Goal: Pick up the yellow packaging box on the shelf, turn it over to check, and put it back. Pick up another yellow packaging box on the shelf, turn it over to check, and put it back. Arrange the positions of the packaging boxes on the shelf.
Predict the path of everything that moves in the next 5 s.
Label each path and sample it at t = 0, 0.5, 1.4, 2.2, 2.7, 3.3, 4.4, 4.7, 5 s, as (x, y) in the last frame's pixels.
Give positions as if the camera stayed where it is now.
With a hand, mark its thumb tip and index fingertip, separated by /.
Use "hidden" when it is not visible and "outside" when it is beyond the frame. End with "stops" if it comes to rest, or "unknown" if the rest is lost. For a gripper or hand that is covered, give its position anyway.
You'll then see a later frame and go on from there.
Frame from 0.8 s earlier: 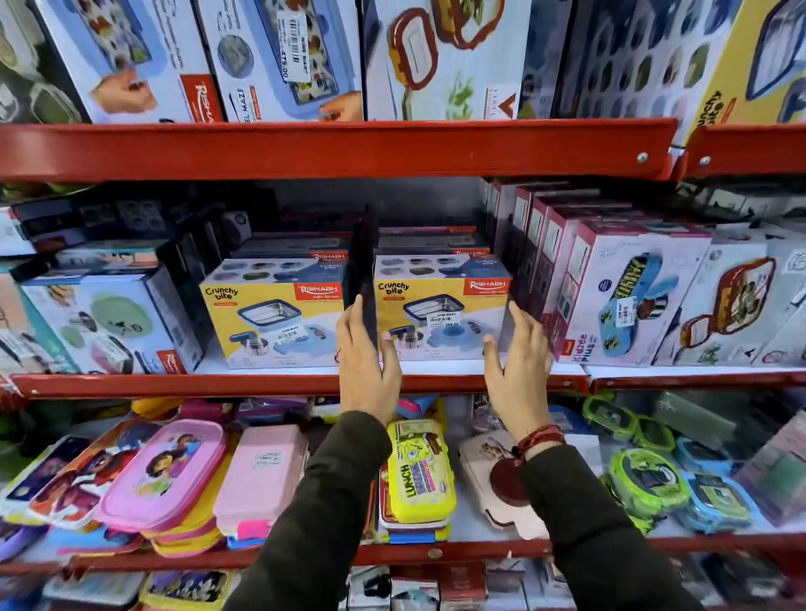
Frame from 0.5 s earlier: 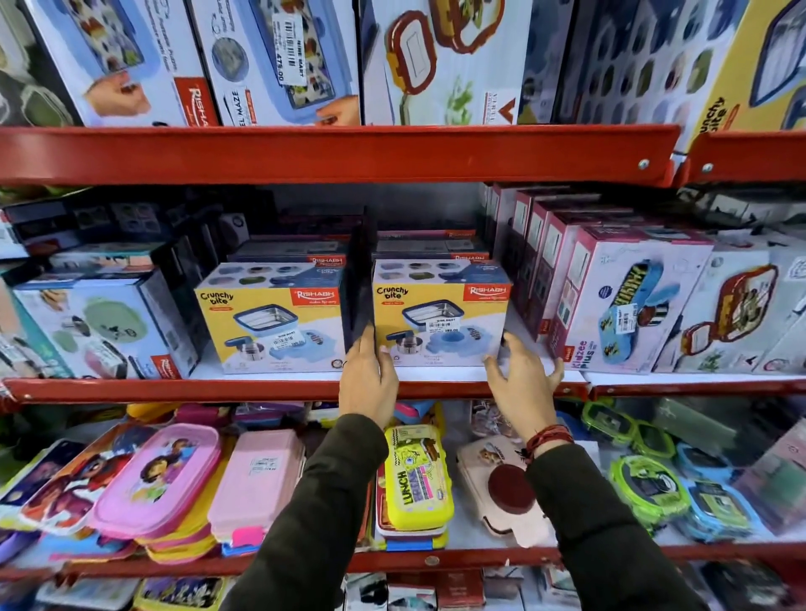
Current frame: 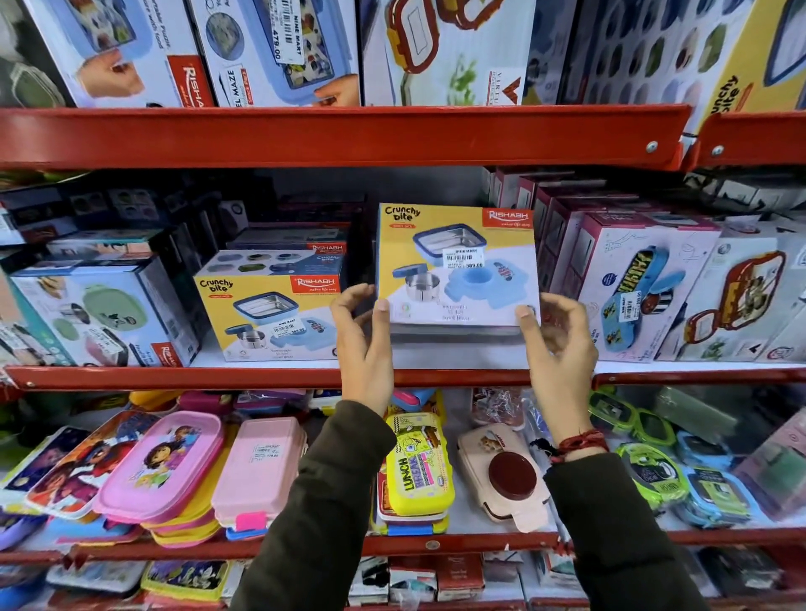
yellow and dark Crunchy Bite packaging box: (457, 268) (461, 294) (441, 299) stops
yellow and dark Crunchy Bite packaging box: (272, 306) (272, 306) (272, 306) (272, 306) (275, 306) (252, 286) (277, 307) (273, 307) (273, 313)
left hand: (380, 303)/(374, 287) (377, 321)/(372, 284) (373, 297)/(368, 283) (310, 328)/(314, 310) (214, 337)/(217, 325) (156, 300)/(166, 291) (202, 311)/(204, 289) (172, 289)/(207, 285) (164, 299)/(207, 288)
right hand: (524, 310)/(539, 298) (518, 328)/(538, 287) (508, 317)/(504, 296) (408, 338)/(396, 317) (326, 340)/(341, 324) (313, 311)/(340, 278) (330, 334)/(336, 287) (332, 299)/(349, 281) (345, 297)/(342, 285)

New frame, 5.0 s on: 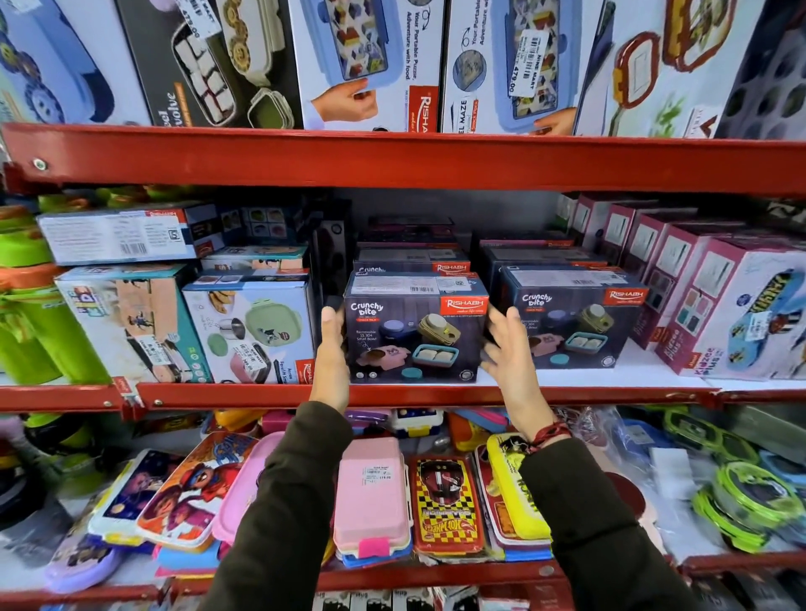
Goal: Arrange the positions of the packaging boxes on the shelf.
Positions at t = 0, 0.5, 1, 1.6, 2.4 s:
yellow and dark Crunchy Bite packaging box: (572, 320) (572, 320) (572, 320) (580, 324) (584, 335)
left hand: (329, 313)/(351, 304) (347, 327)/(346, 307) (518, 351)/(508, 322) (558, 307)/(516, 302) (554, 337)/(517, 316)
right hand: (510, 314)/(488, 303) (512, 320)/(491, 309) (658, 335)/(633, 311) (680, 313)/(645, 309) (707, 338)/(657, 322)

